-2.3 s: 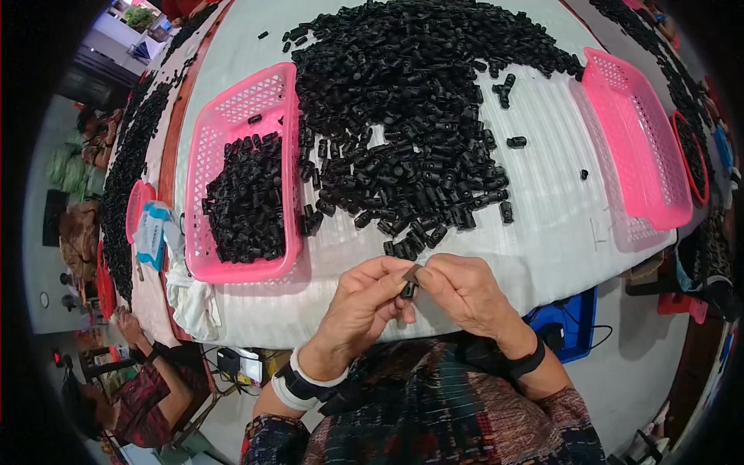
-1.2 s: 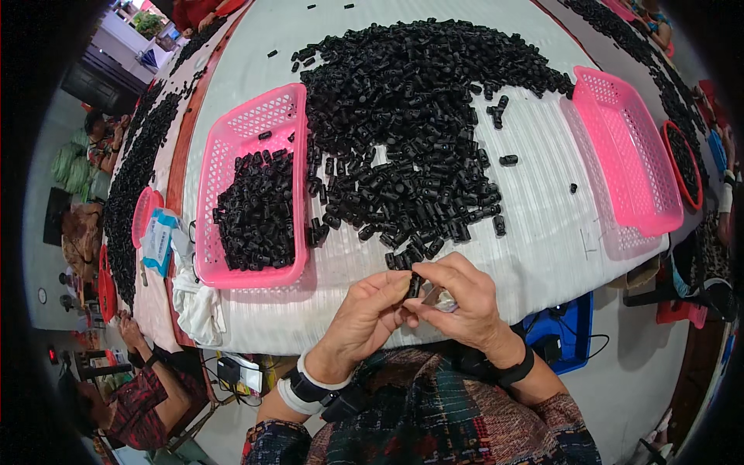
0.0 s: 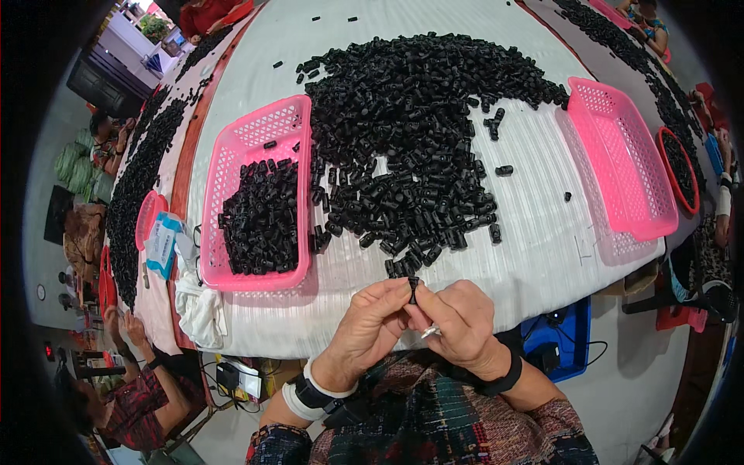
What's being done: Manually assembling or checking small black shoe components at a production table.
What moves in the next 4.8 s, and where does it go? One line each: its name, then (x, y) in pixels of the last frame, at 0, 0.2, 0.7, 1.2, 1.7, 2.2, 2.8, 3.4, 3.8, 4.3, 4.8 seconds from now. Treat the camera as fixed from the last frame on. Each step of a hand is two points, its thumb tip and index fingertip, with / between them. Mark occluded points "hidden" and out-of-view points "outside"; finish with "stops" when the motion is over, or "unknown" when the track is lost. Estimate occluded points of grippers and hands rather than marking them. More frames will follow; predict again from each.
small blade with white wrapped handle: (431, 331) (434, 331) (433, 335) (429, 344) (449, 303) (425, 292) (421, 290) (435, 324) (429, 331) (440, 337) (457, 297)
left hand: (401, 290)/(416, 286) (401, 288)/(416, 283) (401, 285)/(417, 279) (404, 293)/(419, 286) (398, 292)/(414, 294) (404, 294)/(420, 294) (405, 290)/(418, 288) (403, 285)/(418, 285) (404, 288)/(416, 293) (395, 288)/(407, 288) (218, 235)/(218, 223)
right hand: (414, 307)/(421, 290) (415, 306)/(424, 291) (420, 308)/(428, 291) (426, 314)/(427, 289) (434, 306)/(436, 292) (429, 291)/(427, 297) (425, 291)/(432, 298) (417, 314)/(427, 280) (416, 312)/(422, 287) (422, 315)/(431, 311) (448, 288)/(459, 286)

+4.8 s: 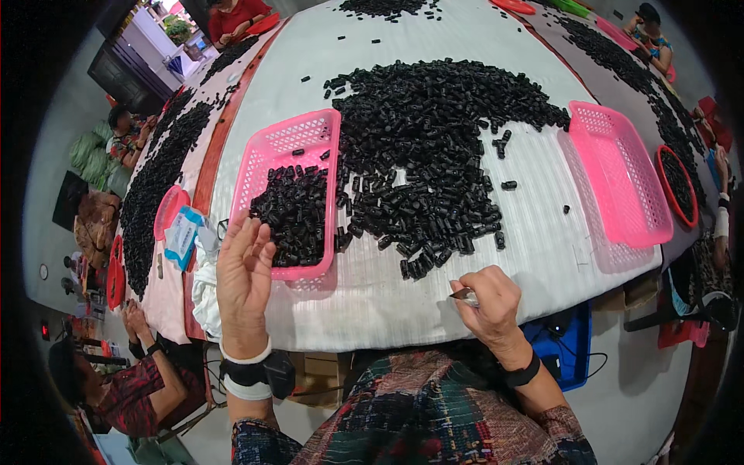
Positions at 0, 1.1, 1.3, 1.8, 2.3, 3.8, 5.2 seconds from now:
small blade with white wrapped handle: (465, 295) (467, 295) (468, 296) (456, 314) (456, 334) (456, 325) (433, 289)
small black plastic component: (405, 269) (414, 260) (407, 261) (436, 291) (438, 293) (434, 290) (426, 301)
left hand: (252, 223)/(252, 214) (410, 263)/(407, 252) (405, 254)/(409, 262) (425, 280)/(439, 290) (426, 291)/(444, 288) (424, 286)/(442, 292) (418, 291)/(430, 294)
right hand: (458, 288)/(467, 284) (461, 299)/(466, 287) (457, 300)/(463, 283) (434, 312)/(445, 272) (437, 310)/(447, 287) (436, 307)/(443, 282) (437, 290)/(440, 296)

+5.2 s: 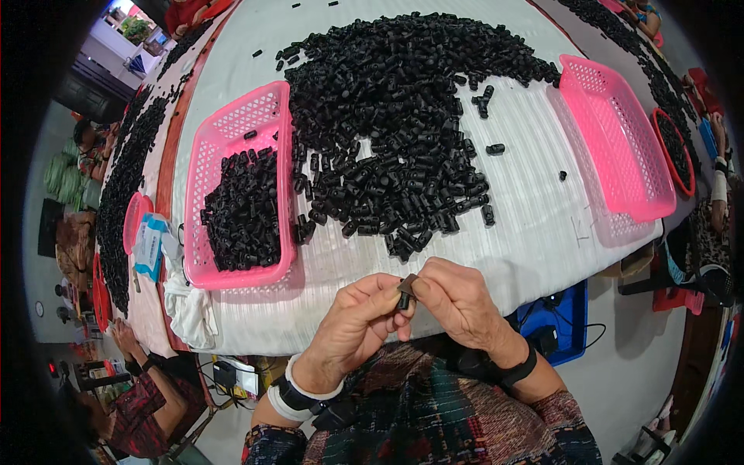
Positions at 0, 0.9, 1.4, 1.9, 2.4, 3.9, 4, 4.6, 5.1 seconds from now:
small blade with white wrapped handle: (410, 284) (417, 274) (407, 278) (399, 282) (426, 326) (415, 297) (412, 298) (414, 290) (417, 283)
right hand: (415, 286)/(420, 290) (423, 273)/(423, 281) (411, 280)/(418, 285) (405, 283)/(417, 289) (406, 307)/(415, 281) (421, 303)/(420, 302) (421, 299)/(420, 301) (420, 289)/(426, 296) (425, 282)/(430, 289)

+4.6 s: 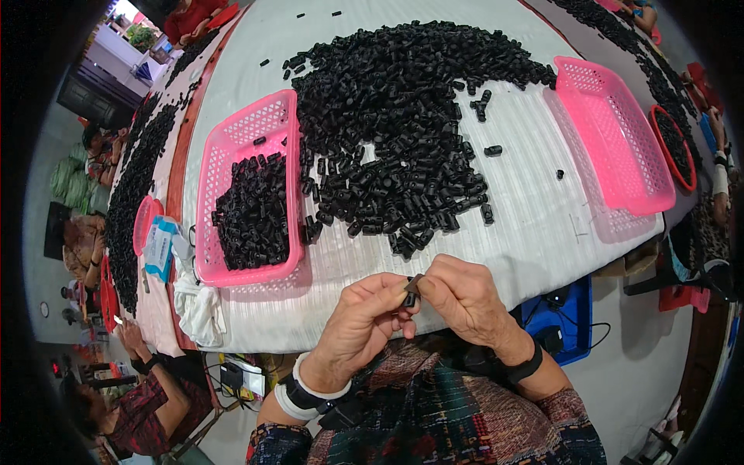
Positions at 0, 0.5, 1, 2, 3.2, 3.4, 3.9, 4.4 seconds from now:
small blade with white wrapped handle: (415, 284) (419, 278) (413, 282) (439, 313) (452, 263) stops
small black plastic component: (410, 295) (415, 290) (410, 292) (364, 271) hidden hidden hidden hidden
left hand: (397, 286)/(412, 287) (402, 282)/(412, 282) (400, 283)/(410, 283) (352, 266)/(365, 267) (328, 230)/(337, 232) (372, 232)/(376, 235) (388, 250)/(392, 239) (411, 262)/(408, 241)
right hand: (421, 283)/(428, 291) (426, 276)/(432, 284) (422, 280)/(429, 286) (419, 293)/(425, 293) (441, 267)/(451, 259) (440, 274)/(449, 264) stops

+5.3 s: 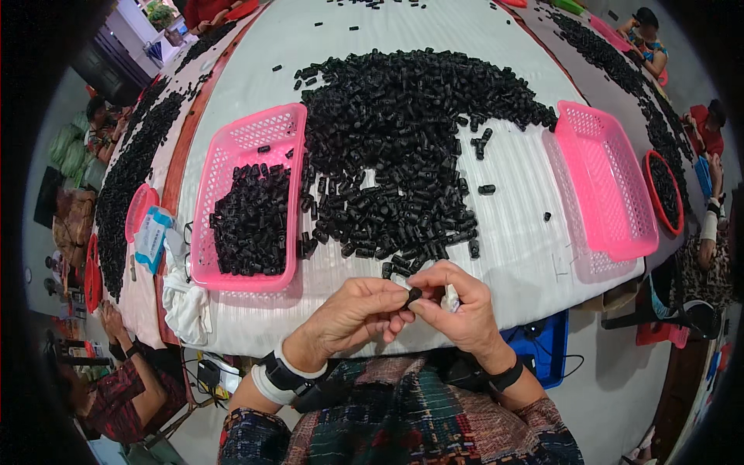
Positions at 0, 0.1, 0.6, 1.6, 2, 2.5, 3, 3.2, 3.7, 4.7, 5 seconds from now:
small blade with white wrapped handle: (449, 299) (452, 300) (455, 304) (447, 328) (444, 317) (454, 303) (451, 320) (438, 329) (428, 329) (411, 286) (411, 285)
small black plastic component: (414, 294) (416, 289) (420, 288) (420, 290) (419, 276) (424, 290) (417, 291) (412, 291) (405, 287) (406, 298) (406, 297)
left hand: (399, 290)/(410, 298) (402, 288)/(414, 297) (401, 282)/(415, 278) (406, 284)/(427, 273) (407, 270)/(423, 261) (407, 284)/(426, 288) (404, 286)/(423, 289) (401, 284)/(418, 287) (393, 282)/(409, 284) stops
right hand: (417, 303)/(415, 282) (417, 301)/(417, 278) (419, 299)/(428, 281) (418, 305)/(432, 294) (418, 298)/(429, 281) (412, 311)/(420, 269) (414, 308)/(424, 276) (410, 307)/(420, 285) (404, 307)/(413, 289) (418, 286)/(416, 293) (416, 285)/(418, 292)

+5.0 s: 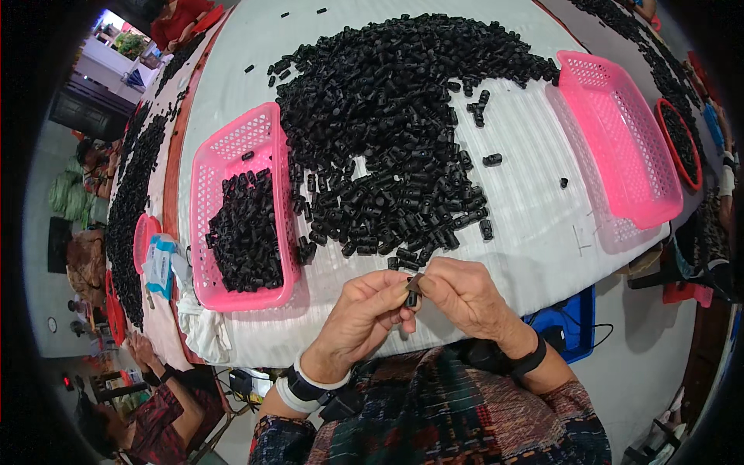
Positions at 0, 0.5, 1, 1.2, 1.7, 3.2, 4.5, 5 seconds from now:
small blade with white wrapped handle: (416, 284) (429, 275) (418, 283) (414, 283) (447, 282) (411, 307) (445, 306) (413, 329)
small black plastic component: (412, 296) (415, 283) (412, 293) (409, 293) (402, 284) (401, 309) (409, 284) (393, 293)
left hand: (400, 284)/(416, 285) (402, 277)/(416, 279) (400, 283)/(416, 284) (399, 282)/(413, 283) (393, 278)/(405, 281) (385, 303)/(403, 300) (393, 277)/(408, 278) (380, 282)/(401, 289)
right hand: (420, 284)/(426, 288) (429, 279)/(430, 288) (422, 284)/(423, 292) (420, 283)/(422, 292) (436, 283)/(439, 282) (417, 308)/(418, 305) (417, 303)/(428, 276) (398, 308)/(397, 294)

